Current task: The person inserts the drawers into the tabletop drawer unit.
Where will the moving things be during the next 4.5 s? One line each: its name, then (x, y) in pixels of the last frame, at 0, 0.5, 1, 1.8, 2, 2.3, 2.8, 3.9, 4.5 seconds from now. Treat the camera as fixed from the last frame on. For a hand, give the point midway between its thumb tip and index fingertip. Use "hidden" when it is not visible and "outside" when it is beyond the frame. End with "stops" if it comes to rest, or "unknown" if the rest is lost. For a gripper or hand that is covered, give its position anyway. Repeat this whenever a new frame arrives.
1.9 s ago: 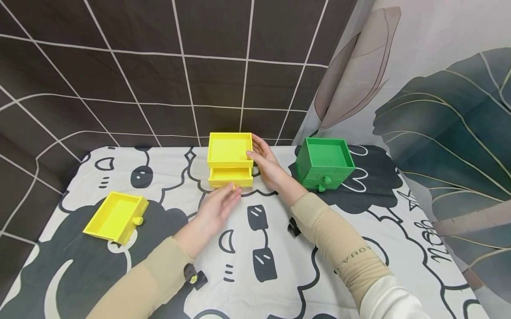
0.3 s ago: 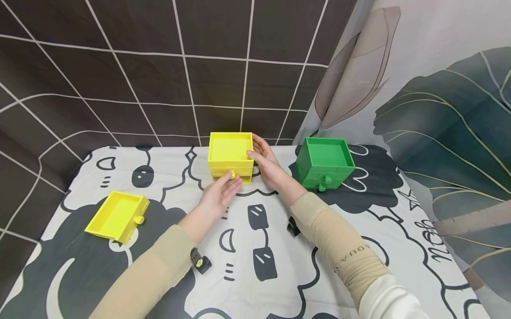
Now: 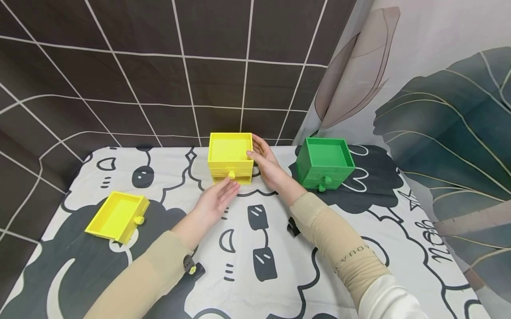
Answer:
yellow drawer with knob: (117, 217) (117, 217) (117, 217) (117, 217) (117, 217) (117, 217) (117, 215) (124, 214) (136, 213)
left hand: (232, 179) (218, 195) (201, 206) (171, 216) (162, 217) (152, 214) (142, 216) (144, 214) (156, 218)

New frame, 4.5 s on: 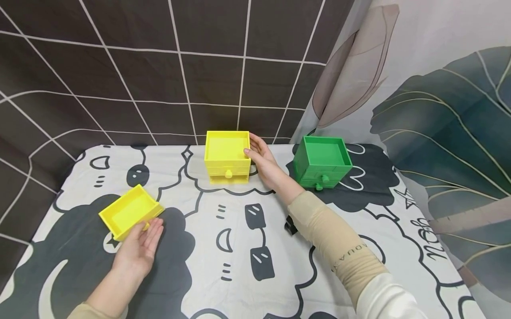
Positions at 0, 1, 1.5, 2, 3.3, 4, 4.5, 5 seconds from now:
yellow drawer with knob: (131, 213) (169, 205) (182, 202) (192, 200) (223, 195) (227, 193) (228, 190) (228, 186)
left hand: (151, 217) (185, 217) (196, 216) (205, 215) (231, 215) (235, 210) (235, 206) (236, 199)

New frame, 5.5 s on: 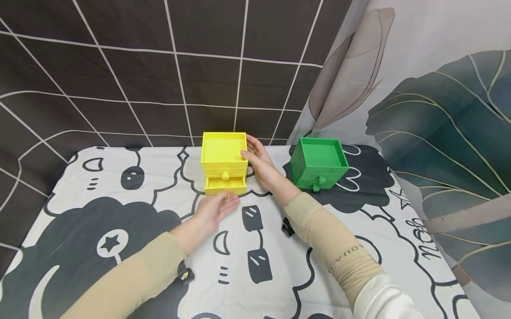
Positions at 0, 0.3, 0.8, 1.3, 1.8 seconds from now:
left hand: (234, 193) (233, 188) (232, 183) (232, 182) unknown

